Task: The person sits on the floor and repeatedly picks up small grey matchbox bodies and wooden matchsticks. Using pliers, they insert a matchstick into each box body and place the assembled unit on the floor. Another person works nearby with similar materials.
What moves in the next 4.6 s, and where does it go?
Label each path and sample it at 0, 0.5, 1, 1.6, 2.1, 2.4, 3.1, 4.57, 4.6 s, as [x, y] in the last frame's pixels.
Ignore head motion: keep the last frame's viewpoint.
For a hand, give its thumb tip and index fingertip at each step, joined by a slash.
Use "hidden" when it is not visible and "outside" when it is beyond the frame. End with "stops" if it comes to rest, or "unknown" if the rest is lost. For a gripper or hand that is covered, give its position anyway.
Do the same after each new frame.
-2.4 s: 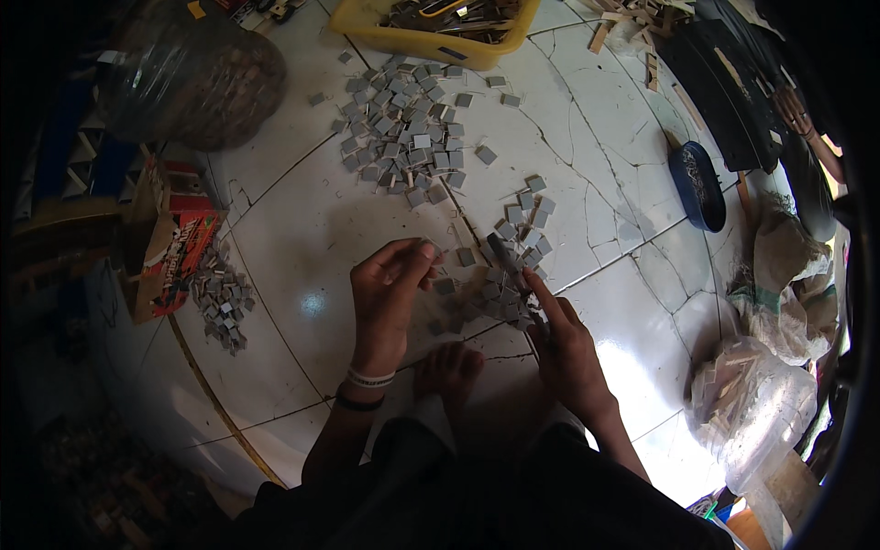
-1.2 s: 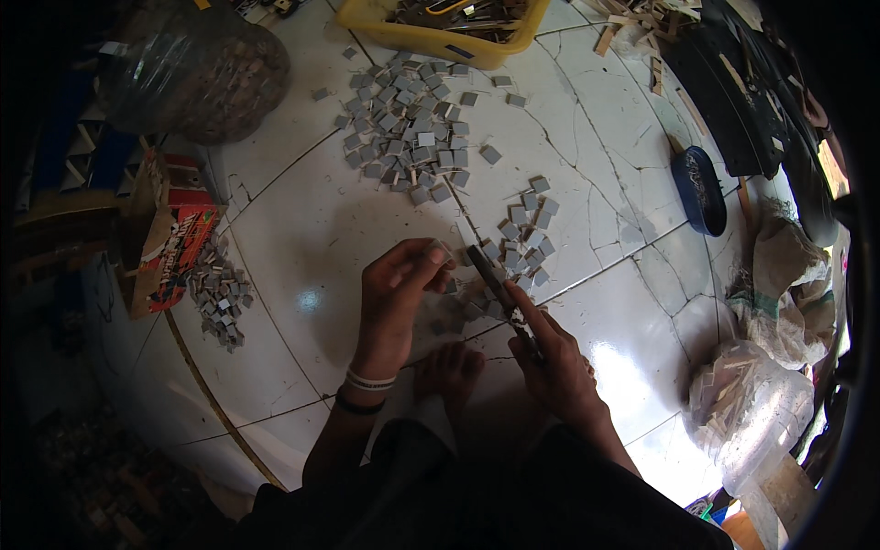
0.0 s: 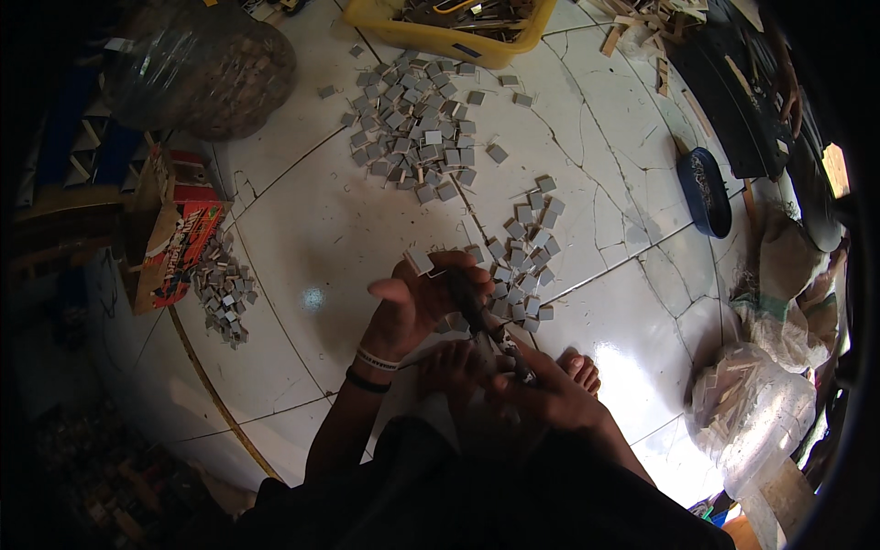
metal pliers: [484, 323] [484, 321] [484, 322] [485, 324] [483, 324] [482, 322] [486, 329] [502, 304] [502, 304]
small grey matchbox body: [418, 261] [427, 264] [429, 264] [424, 268] [425, 268] [430, 264] [425, 280] [460, 260] [460, 260]
left hand: [387, 275]/[464, 256] [410, 266]/[471, 258] [407, 267]/[473, 258] [415, 288]/[468, 258] [423, 291]/[464, 252] [418, 288]/[471, 251] [440, 297]/[464, 266] [449, 263]/[456, 251] [449, 264]/[457, 254]
right hand: [494, 383]/[487, 332] [494, 375]/[489, 320] [493, 375]/[490, 317] [494, 378]/[486, 322] [493, 381]/[486, 322] [495, 379]/[489, 318] [497, 388]/[484, 331] [505, 366]/[501, 316] [506, 366]/[501, 317]

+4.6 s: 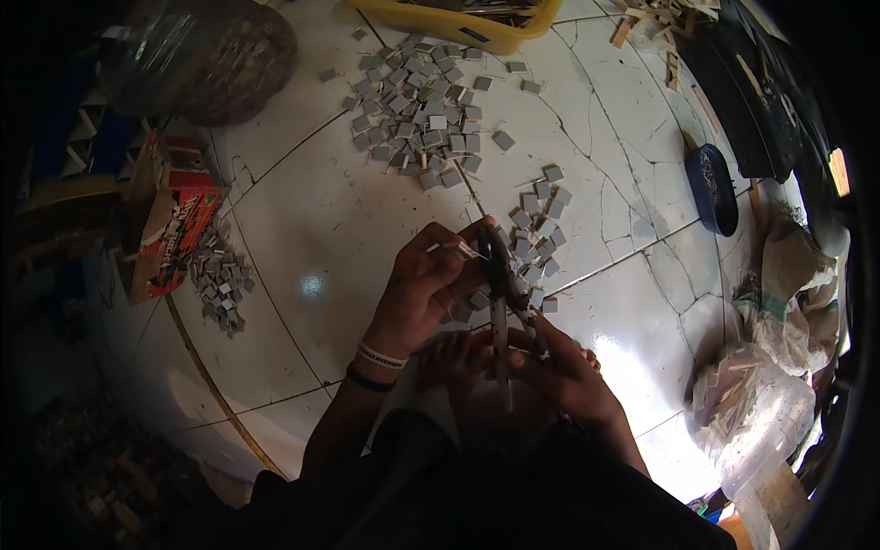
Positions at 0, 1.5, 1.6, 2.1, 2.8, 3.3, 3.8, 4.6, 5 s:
metal pliers: [506, 296] [542, 274] [558, 273] [560, 267] [514, 286] [512, 285] [515, 285] [505, 285] [492, 283]
small grey matchbox body: [465, 249] [465, 246] [432, 257] hidden hidden hidden hidden hidden hidden
small grey matchbox body: [478, 242] [478, 242] [478, 242] [475, 244] [465, 235] [471, 239] [473, 238] [463, 238] [447, 239]
left hand: [454, 253]/[461, 242] [470, 258]/[471, 251] [463, 250]/[461, 234] [475, 254]/[483, 226] [469, 245]/[465, 227] [471, 247]/[470, 231] [471, 249]/[471, 233] [464, 242]/[464, 223] [448, 244]/[446, 227]
right hand: [509, 359]/[505, 309] [533, 317]/[535, 322] [545, 310]/[542, 311] [546, 305]/[541, 300] [514, 337]/[518, 317] [513, 336]/[517, 318] [511, 336]/[525, 300] [507, 342]/[513, 278] [516, 328]/[517, 264]

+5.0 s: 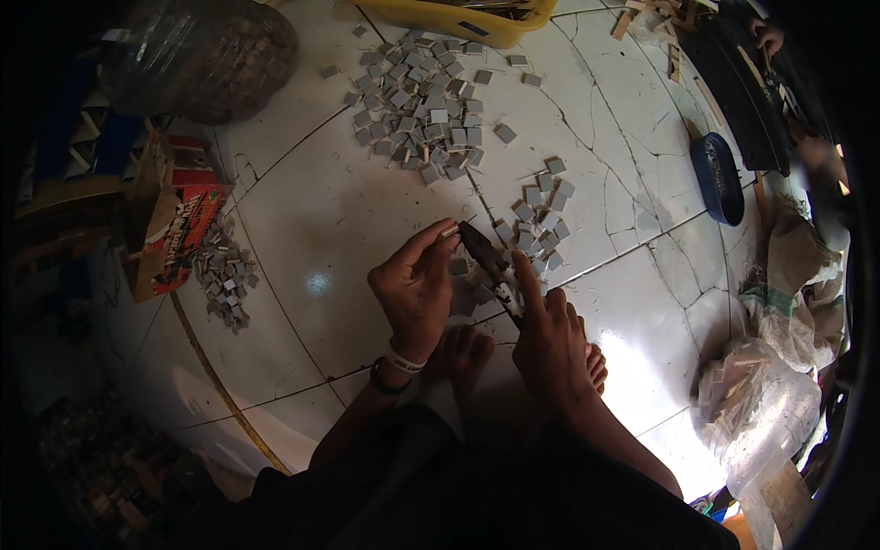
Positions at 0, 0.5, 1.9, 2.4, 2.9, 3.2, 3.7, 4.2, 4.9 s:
metal pliers: [495, 276] [538, 256] [512, 275] [516, 292] [490, 320] [484, 310] [497, 299] [510, 287] [507, 287]
small grey matchbox body: [448, 231] [448, 233] [453, 238] [449, 244] [417, 279] [415, 272] [434, 233] [469, 248] [463, 251]
left hand: [449, 237]/[448, 220] [443, 223]/[450, 216] [455, 234]/[461, 227] [452, 255]/[467, 216] [443, 295]/[454, 265] [437, 290]/[439, 265] [432, 246]/[444, 232] [459, 255]/[466, 239] [454, 259]/[460, 243]
right hand: [519, 322]/[520, 257] [559, 309]/[551, 248] [547, 320]/[524, 263] [523, 345]/[518, 276] [502, 369]/[487, 299] [526, 345]/[482, 287] [515, 344]/[502, 278] [512, 344]/[519, 272] [506, 341]/[510, 284]

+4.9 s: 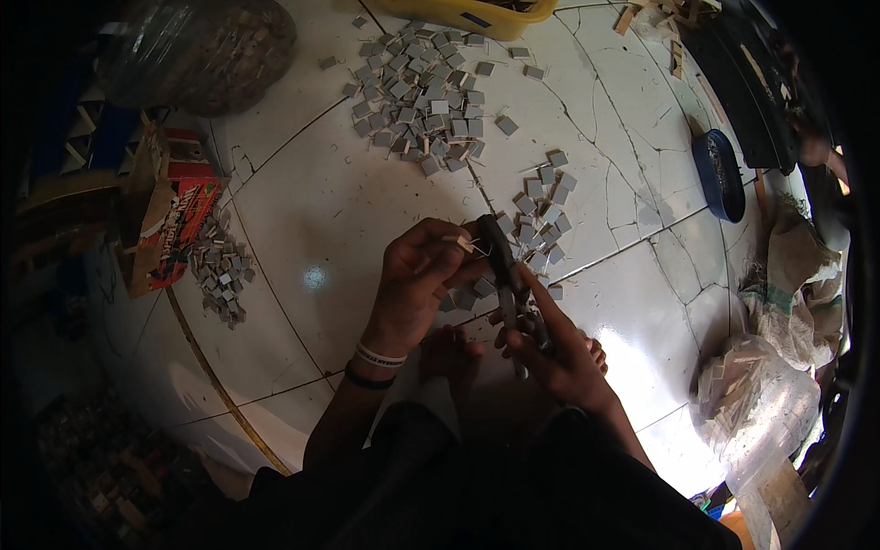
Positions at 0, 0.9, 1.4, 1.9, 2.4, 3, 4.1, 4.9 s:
metal pliers: [509, 280] [560, 257] [568, 249] [554, 252] [536, 252] [510, 274] [509, 273] [496, 267]
small grey matchbox body: hidden [458, 259] [464, 263] [470, 266] [448, 247] [466, 227] [466, 235] [448, 225]
left hand: [456, 251]/[461, 235] [447, 217]/[430, 177] [456, 268]/[460, 248] [464, 280]/[473, 253] [457, 255]/[455, 237] [475, 233]/[473, 217] [474, 237]/[473, 226] [450, 231]/[449, 215]
right hand: [508, 336]/[512, 277] [549, 297]/[553, 295] [554, 283]/[557, 278] [542, 297]/[549, 288] [537, 302]/[545, 267] [514, 325]/[522, 281] [509, 324]/[520, 283] [525, 306]/[519, 256]

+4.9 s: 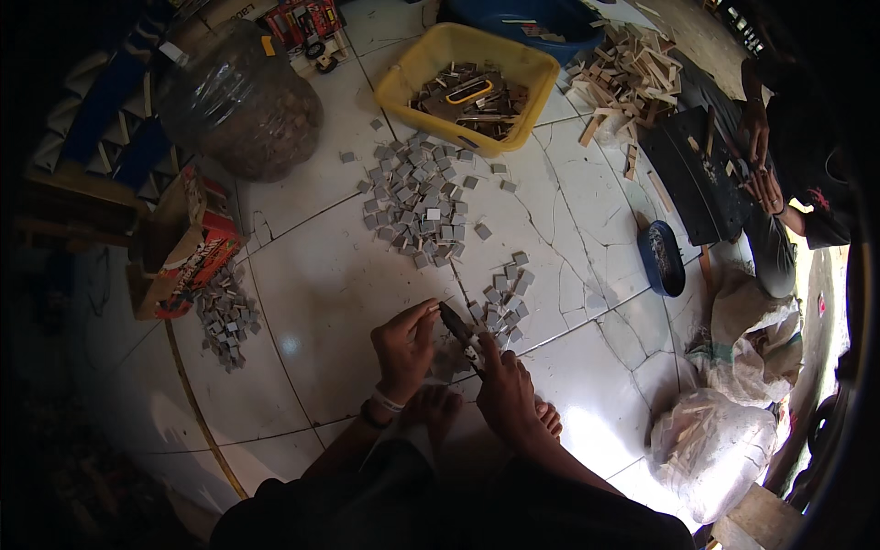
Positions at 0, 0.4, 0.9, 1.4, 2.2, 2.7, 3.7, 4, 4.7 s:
metal pliers: [467, 344] [499, 330] [486, 343] [487, 343] [488, 346] [492, 354] [481, 350] [482, 351] [490, 372]
small grey matchbox body: [433, 308] [429, 308] [442, 316] [443, 312] [445, 308] [454, 308] [446, 320] [446, 323] [461, 324]
left hand: [433, 313]/[433, 301] [429, 304]/[435, 303] [441, 314]/[447, 312] [443, 315]/[449, 314] [447, 310]/[454, 308] [456, 309]/[461, 316] [447, 316]/[454, 333] [447, 322]/[455, 325] [461, 324]/[478, 320]
right hand: [490, 376]/[486, 335] [518, 368]/[513, 330] [504, 380]/[495, 337] [507, 378]/[497, 335] [493, 377]/[496, 345] [488, 384]/[499, 360] [498, 379]/[503, 353] [498, 384]/[504, 361] [480, 402]/[474, 390]

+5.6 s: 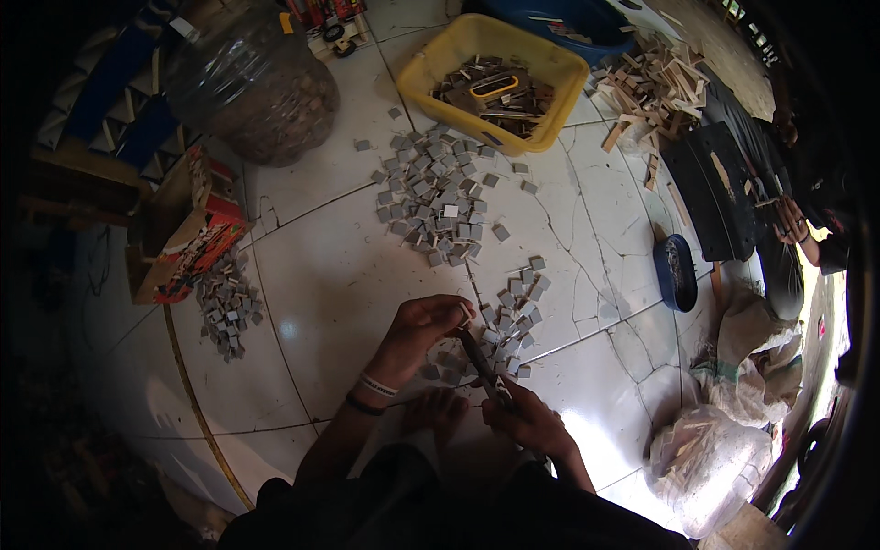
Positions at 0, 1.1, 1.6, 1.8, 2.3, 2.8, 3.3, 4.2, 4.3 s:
metal pliers: [488, 375] [498, 367] [500, 366] [500, 366] [499, 367] [503, 359] [569, 324] [565, 356] [551, 375]
small grey matchbox body: [466, 311] [476, 323] [477, 324] [477, 324] [482, 333] [474, 336] [450, 281] stops
left hand: [457, 311]/[467, 302] [467, 327]/[471, 313] [469, 326]/[476, 315] [467, 327]/[474, 315] [474, 335]/[480, 321] [469, 336]/[473, 320] [450, 336]/[447, 308] [422, 327]/[423, 314] [424, 322]/[423, 307]
right hand: [484, 408]/[486, 382] [498, 392]/[486, 378] [496, 393]/[484, 380] [497, 391]/[484, 386] [474, 387]/[472, 398] [478, 385]/[487, 391] [546, 356]/[562, 322] [553, 383]/[545, 362] [538, 398]/[535, 379]

